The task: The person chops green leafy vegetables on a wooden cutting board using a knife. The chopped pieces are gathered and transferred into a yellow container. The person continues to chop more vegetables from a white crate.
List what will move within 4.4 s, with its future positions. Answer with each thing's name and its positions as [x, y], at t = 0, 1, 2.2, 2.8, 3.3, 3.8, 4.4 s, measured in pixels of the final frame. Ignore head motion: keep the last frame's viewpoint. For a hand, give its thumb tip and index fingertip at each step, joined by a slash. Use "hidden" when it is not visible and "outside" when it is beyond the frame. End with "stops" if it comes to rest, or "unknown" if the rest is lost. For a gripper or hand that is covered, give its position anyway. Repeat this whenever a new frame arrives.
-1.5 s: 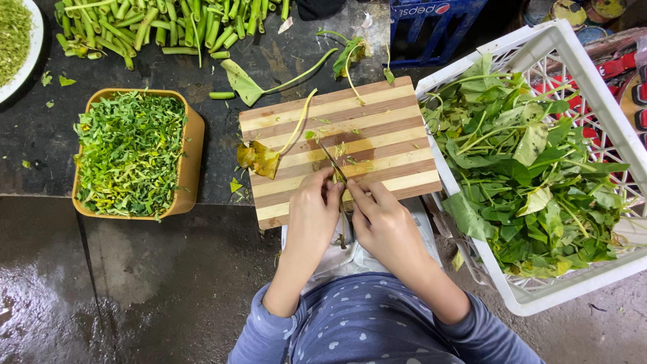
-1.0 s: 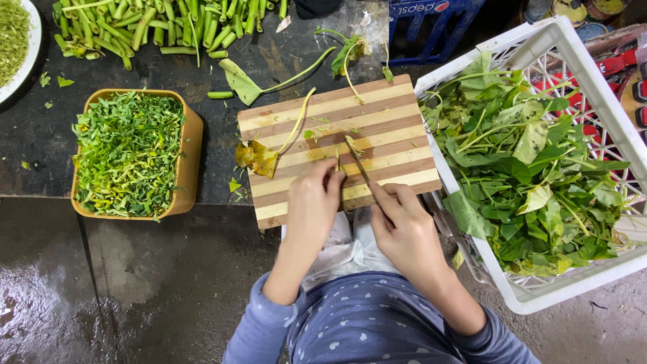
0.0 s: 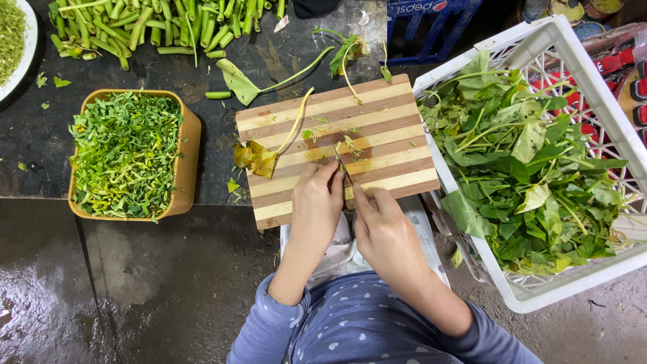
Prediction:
right hand: [360, 216]/[356, 187] [367, 226]/[363, 201] [362, 224]/[359, 198] [355, 217]/[354, 189] [362, 221]/[359, 194] [356, 212]/[352, 184] [369, 215]/[368, 192]

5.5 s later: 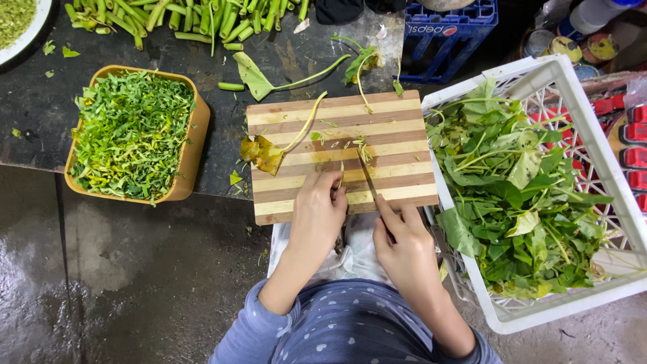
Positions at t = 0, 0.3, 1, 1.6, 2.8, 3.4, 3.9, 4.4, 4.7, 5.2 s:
small kitchen knife: [370, 185] [335, 166] [366, 183] [352, 190] [356, 198] [355, 189] [358, 188] [355, 172] [360, 184] [370, 177]
thin pale green stem: [342, 174] [322, 161] [344, 167] [343, 168] [344, 172] [344, 171] [346, 171] [348, 168] [350, 176] [348, 171]
left hand: [337, 190]/[338, 175] [318, 178]/[315, 161] [345, 188]/[345, 172] [344, 186]/[344, 171] [344, 187]/[343, 173] [344, 192]/[342, 173] [345, 191]/[346, 172] [348, 191]/[347, 170] stops
right hand: [378, 220]/[379, 196] [347, 203]/[345, 177] [373, 215]/[375, 192] [359, 228]/[359, 202] [367, 237]/[366, 212] [364, 231]/[365, 203] [367, 227]/[367, 202] [363, 208]/[361, 181] [371, 231]/[371, 202] [379, 214]/[378, 186]

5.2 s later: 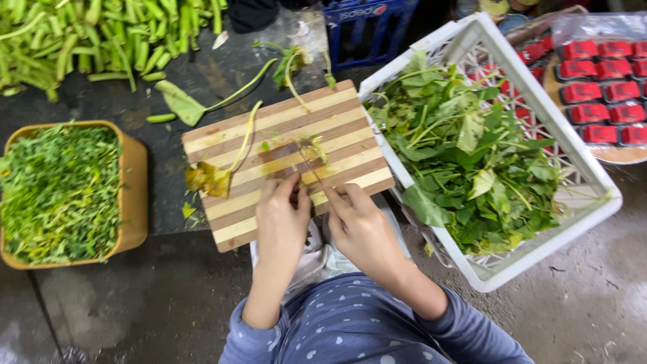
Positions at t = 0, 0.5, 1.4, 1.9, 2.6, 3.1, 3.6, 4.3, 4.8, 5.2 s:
small kitchen knife: [316, 177] [315, 193] [311, 189] [302, 183] [316, 187] [308, 188] [309, 192] [308, 193] [303, 188] [310, 189]
right hand: [334, 211]/[326, 184] [334, 226]/[327, 204] [329, 222]/[321, 198] [321, 218]/[313, 191] [332, 219]/[326, 195] [326, 221]/[319, 198] [329, 226]/[321, 203] [329, 228]/[320, 203] [322, 223]/[316, 200] [330, 219]/[324, 197]

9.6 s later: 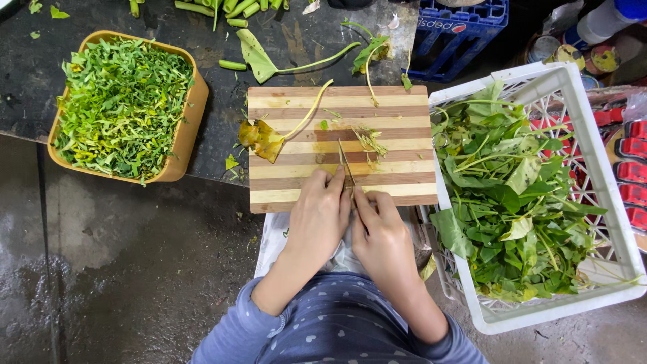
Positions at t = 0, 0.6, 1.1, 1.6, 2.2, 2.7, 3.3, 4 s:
small kitchen knife: [349, 173] [347, 159] [383, 164] [367, 171] [374, 162] [342, 175] [345, 176] [332, 152]
thin pale green stem: [342, 167] [342, 171] [263, 200] hidden hidden hidden hidden hidden
yellowed leaf with long stem: [289, 134] [289, 134] [289, 134] [285, 120] [326, 169] [326, 170] [326, 178] [334, 191]
left hand: [346, 192]/[341, 170] [340, 194]/[340, 173] [244, 215]/[234, 196] [296, 122]/[300, 107] [327, 202]/[329, 171] [330, 195]/[327, 173] [332, 182]/[325, 157] [331, 178]/[327, 157]
right hand: [357, 214]/[358, 191] [356, 202]/[357, 175] [387, 199]/[392, 174] [375, 202]/[375, 180] [380, 195]/[382, 170] [351, 208]/[351, 181] [354, 211]/[354, 184] [346, 187]/[341, 161]

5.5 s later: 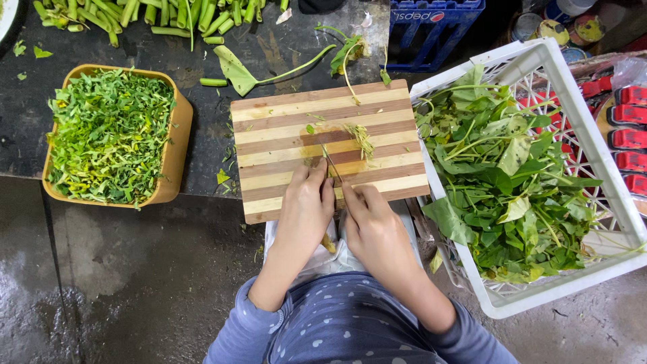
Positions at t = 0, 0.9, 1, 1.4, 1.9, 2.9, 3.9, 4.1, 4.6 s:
small kitchen knife: [337, 175] [342, 167] [339, 172] [340, 177] [337, 176] [337, 176] [343, 189] [340, 176] [351, 179]
yellowed leaf with long stem: [328, 197] [329, 201] [332, 200] [332, 202] [333, 200] [329, 203] [334, 219] [329, 210] [328, 205]
right hand: [351, 215]/[347, 185] [355, 204]/[354, 179] [352, 209]/[351, 183] [353, 216]/[349, 191] [351, 217]/[348, 185] [348, 214]/[346, 189] [356, 230]/[353, 203] [353, 214]/[352, 189] [355, 207]/[361, 179]

